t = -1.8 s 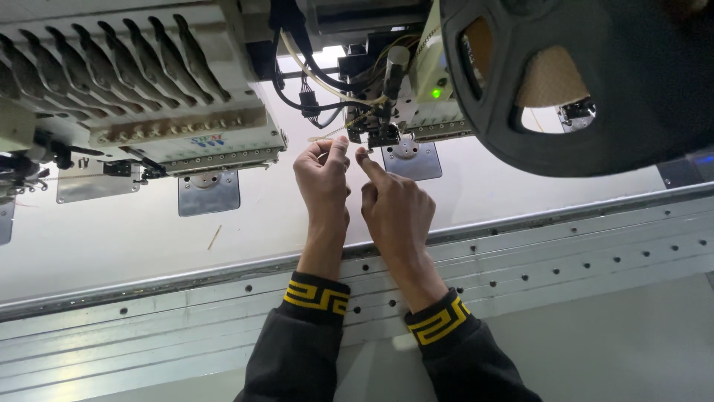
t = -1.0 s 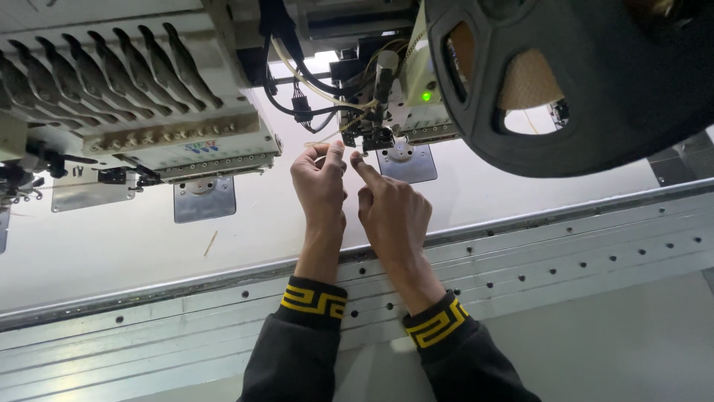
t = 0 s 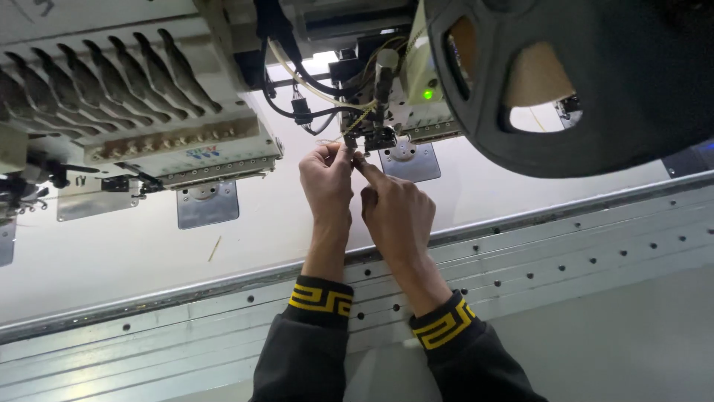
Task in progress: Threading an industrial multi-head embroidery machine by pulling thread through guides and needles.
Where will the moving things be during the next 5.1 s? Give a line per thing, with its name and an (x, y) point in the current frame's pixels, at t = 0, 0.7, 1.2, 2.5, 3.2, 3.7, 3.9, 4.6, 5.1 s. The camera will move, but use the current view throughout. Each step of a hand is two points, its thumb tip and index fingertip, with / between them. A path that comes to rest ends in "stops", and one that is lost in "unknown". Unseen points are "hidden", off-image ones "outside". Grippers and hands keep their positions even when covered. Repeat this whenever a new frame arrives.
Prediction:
right hand: (370, 191)/(355, 163) (373, 181)/(354, 163) (373, 181)/(354, 161) (375, 184)/(355, 153) (375, 181)/(364, 151) (367, 178)/(381, 139) (361, 184)/(375, 139) (372, 181)/(382, 145) (405, 169)/(391, 142)

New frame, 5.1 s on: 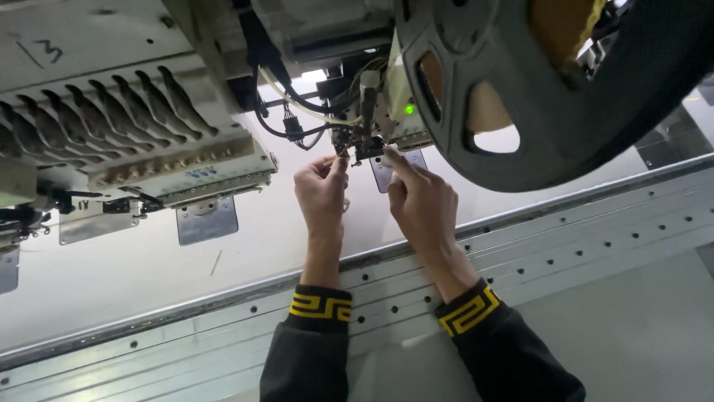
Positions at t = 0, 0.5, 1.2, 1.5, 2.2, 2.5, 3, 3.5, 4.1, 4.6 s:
right hand: (397, 176)/(382, 151) (394, 183)/(380, 156) (381, 171)/(375, 155) (368, 169)/(368, 156) (384, 168)/(376, 153) (386, 173)/(378, 150) (392, 174)/(381, 153) (388, 170)/(377, 162) (381, 164)/(384, 152) (383, 152)/(381, 156)

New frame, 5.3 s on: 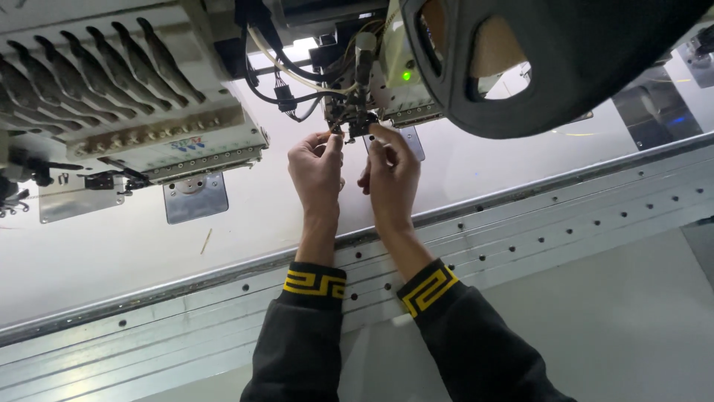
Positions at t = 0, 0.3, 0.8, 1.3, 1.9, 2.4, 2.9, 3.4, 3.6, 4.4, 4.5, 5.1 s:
thin white thread: hidden hidden hidden hidden (380, 117) (380, 118) (383, 118) (384, 119) (384, 122) (391, 146) (388, 149) (396, 150)
left hand: (337, 133)/(343, 137) (338, 133)/(343, 137) (338, 136)/(344, 141) (339, 132)/(345, 140) (355, 150)/(359, 156) (379, 159)/(380, 128) (380, 164)/(379, 121) (382, 165)/(380, 125) (382, 166)/(379, 127) (385, 135)/(402, 125) (376, 133)/(393, 123) (377, 126)/(396, 132)
right hand: (375, 141)/(370, 127) (362, 149)/(356, 131) (367, 151)/(363, 129) (368, 149)/(366, 127) (379, 125)/(382, 131) (380, 120)/(386, 133) (383, 125)/(390, 135) (385, 125)/(390, 135) (388, 124)/(391, 136) (397, 167)/(388, 159) (404, 165)/(389, 160) (439, 163)/(420, 139)

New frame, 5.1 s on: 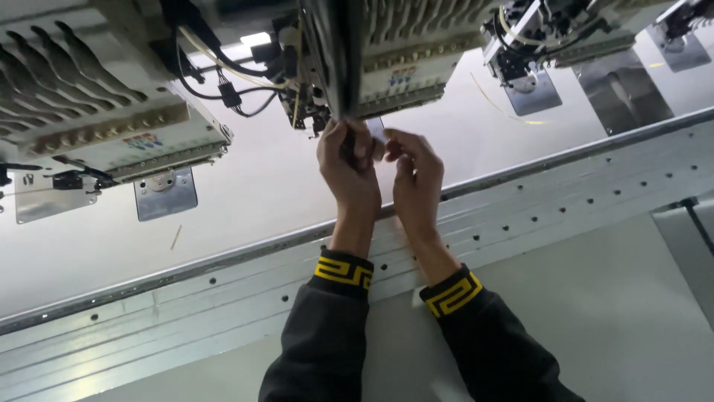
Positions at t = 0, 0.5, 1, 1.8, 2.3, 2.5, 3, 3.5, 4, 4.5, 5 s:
left hand: (339, 122)/(359, 127) (341, 156)/(362, 136) (344, 177)/(357, 143) (348, 123)/(359, 133) (353, 120)/(357, 121) (355, 122)/(358, 122) (359, 125)/(363, 130) (350, 127)/(357, 136) (359, 127)/(367, 135) (350, 131)/(351, 134) (352, 122)/(363, 135)
right hand: (406, 156)/(385, 133) (390, 160)/(370, 144) (377, 176)/(364, 131) (392, 153)/(377, 150) (401, 154)/(383, 139) (399, 154)/(381, 140) (394, 153)/(376, 145) (394, 153)/(378, 147) (393, 151)/(378, 147) (396, 151)/(380, 145) (396, 155)/(381, 140)

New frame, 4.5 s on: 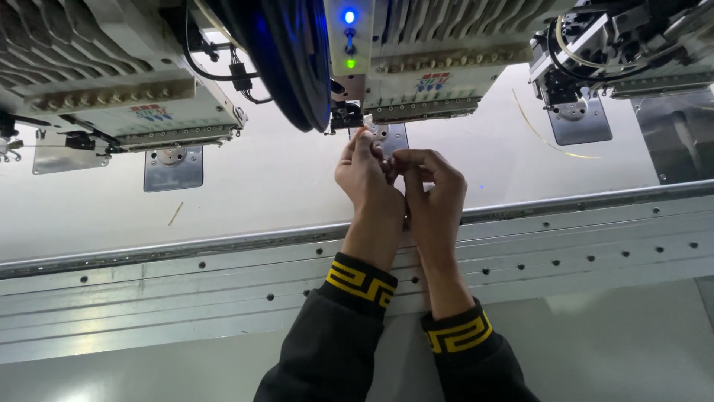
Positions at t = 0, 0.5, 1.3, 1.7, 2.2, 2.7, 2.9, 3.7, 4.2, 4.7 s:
thin white thread: (377, 141) (379, 140) (376, 138) (378, 137) hidden hidden hidden (370, 152) (372, 159) (371, 160)
left hand: (366, 134)/(367, 137) (371, 125)/(380, 140) (370, 143)/(379, 141) (377, 137)/(382, 139) (376, 149)/(380, 157) (375, 151)/(379, 156) (377, 149)/(378, 154) (389, 163)/(396, 175) (410, 184)/(415, 183) (411, 197)/(416, 196)
right hand: (409, 163)/(393, 154) (409, 167)/(395, 149) (393, 158)/(384, 145) (389, 147)/(387, 115) (370, 152)/(370, 131) (378, 150)/(370, 112) (381, 152)/(370, 126) (379, 150)/(371, 114) (399, 137)/(397, 87) (395, 136)/(372, 119)

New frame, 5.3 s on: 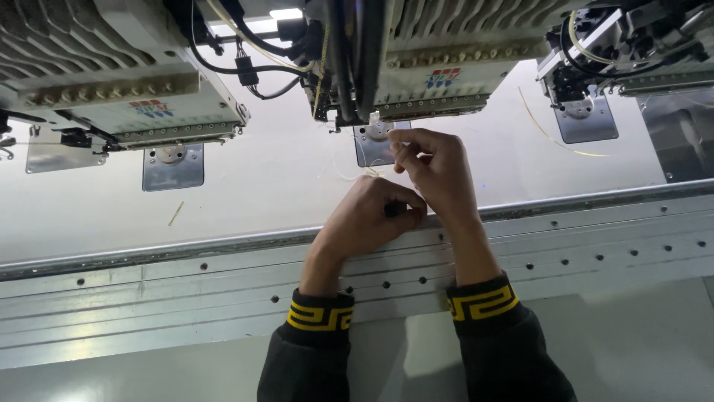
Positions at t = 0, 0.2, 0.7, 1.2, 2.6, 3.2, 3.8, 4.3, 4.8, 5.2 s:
thin white thread: (373, 163) (374, 160) (390, 161) (389, 167) (392, 154) (371, 167) (365, 170) (366, 169) (381, 160) (452, 172)
left hand: (420, 218)/(422, 216) (422, 218)/(422, 215) (381, 173)/(388, 164) (382, 164)/(377, 135) (377, 162)/(396, 158) (425, 215)/(437, 217) (418, 214)/(434, 217) (411, 204)/(426, 206) (408, 198)/(421, 195) (436, 183)/(452, 176)
right hand: (395, 144)/(388, 138) (395, 152)/(389, 145) (397, 157)/(387, 152) (396, 183)/(394, 187) (406, 139)/(395, 135) (403, 151)/(388, 149) (419, 132)/(415, 142) (407, 143)/(417, 139) (394, 134)/(385, 119) (477, 146)/(466, 140)

